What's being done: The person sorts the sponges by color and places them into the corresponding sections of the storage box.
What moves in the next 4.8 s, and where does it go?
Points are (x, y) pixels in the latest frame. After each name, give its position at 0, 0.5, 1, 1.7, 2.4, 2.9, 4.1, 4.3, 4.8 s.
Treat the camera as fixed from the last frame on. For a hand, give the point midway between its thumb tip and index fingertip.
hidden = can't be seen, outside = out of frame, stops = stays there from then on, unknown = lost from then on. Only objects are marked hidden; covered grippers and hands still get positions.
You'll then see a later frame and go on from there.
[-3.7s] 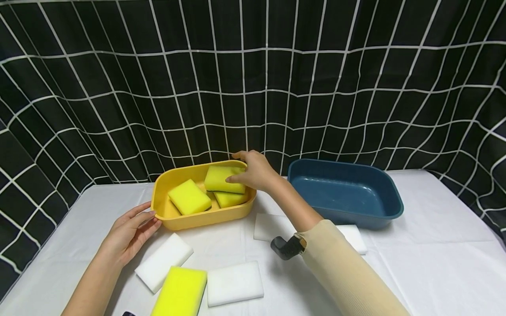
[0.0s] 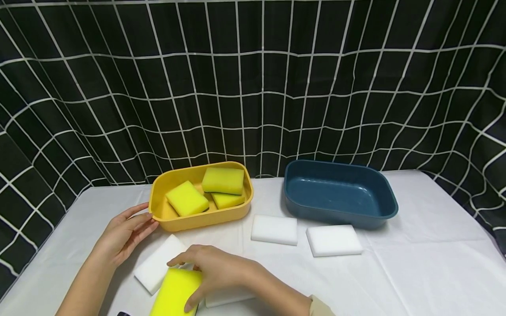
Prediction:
yellow sponge: (177, 295) (176, 295) (175, 297) (174, 299) (173, 293) (173, 287) (186, 263) (187, 257) (190, 226)
right hand: (196, 274) (196, 282) (199, 282) (197, 285) (203, 269) (205, 261) (214, 240) (215, 236) (219, 214)

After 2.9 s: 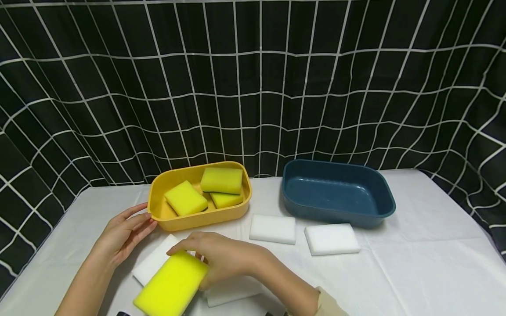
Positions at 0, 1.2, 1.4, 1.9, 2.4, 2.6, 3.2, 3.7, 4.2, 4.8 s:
yellow sponge: (172, 286) (185, 262) (186, 256) (189, 226) (190, 202) (190, 196) (187, 189) (183, 198) stops
right hand: (204, 260) (212, 239) (214, 236) (218, 213) (218, 197) (218, 191) (215, 185) (213, 184) (218, 182) (242, 172)

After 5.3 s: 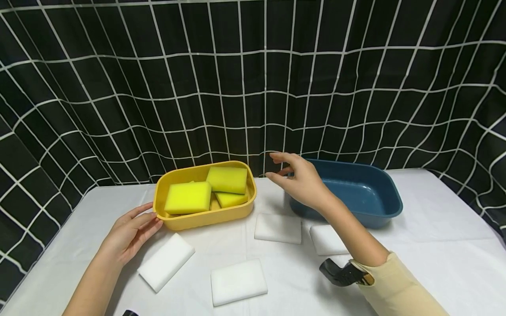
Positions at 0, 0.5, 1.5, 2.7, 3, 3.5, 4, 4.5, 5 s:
white sponge: (167, 262) (167, 262) (167, 262) (171, 261) (170, 261) (170, 261) (174, 257) (196, 246) (215, 236)
left hand: (175, 204) (175, 204) (172, 205) (190, 239) (191, 242) (190, 245) (193, 242) (215, 235) (231, 226)
right hand: (279, 164) (318, 166) (373, 168) (391, 181) stops

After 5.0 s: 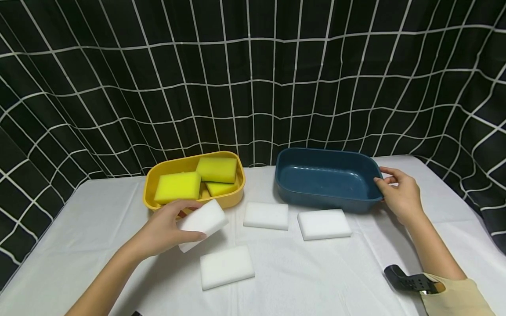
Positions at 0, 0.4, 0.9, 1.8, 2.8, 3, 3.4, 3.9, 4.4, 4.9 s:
white sponge: (202, 224) (214, 218) (234, 208) (269, 185) (305, 163) (309, 160) (308, 159) (304, 179) stops
left hand: (220, 215) (231, 209) (248, 200) (279, 179) (309, 161) (312, 161) (312, 160) (313, 156) (312, 159) (304, 165)

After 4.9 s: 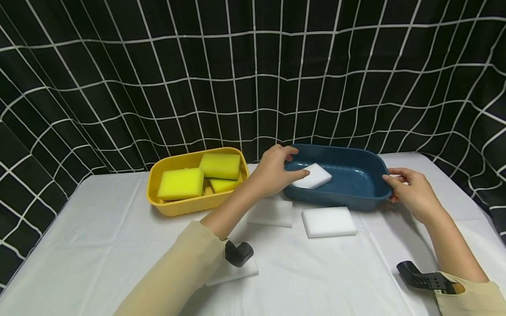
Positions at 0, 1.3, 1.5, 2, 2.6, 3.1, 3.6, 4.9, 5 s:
white sponge: (235, 269) (235, 269) (235, 269) (235, 269) (232, 265) (233, 263) (240, 255) (270, 222) (272, 220)
left hand: (309, 162) (281, 207) (277, 214) (264, 228) (256, 245) (256, 250) (261, 242) (286, 213) (287, 211)

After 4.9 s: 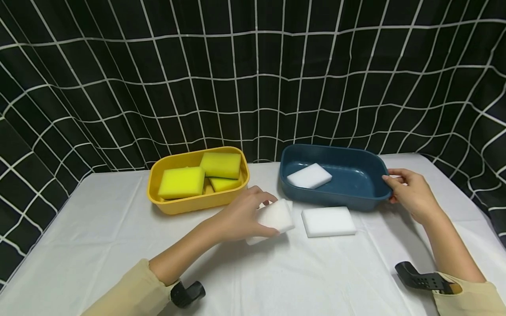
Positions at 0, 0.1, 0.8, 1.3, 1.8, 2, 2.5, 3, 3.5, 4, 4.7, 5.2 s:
white sponge: (270, 220) (273, 219) (283, 212) (299, 200) (313, 188) (317, 182) (319, 170) (320, 158) (319, 154) (310, 175) stops
left hand: (286, 212) (287, 211) (297, 204) (309, 192) (321, 182) (324, 177) (325, 165) (324, 156) (322, 150) (322, 156) (312, 165) (303, 176)

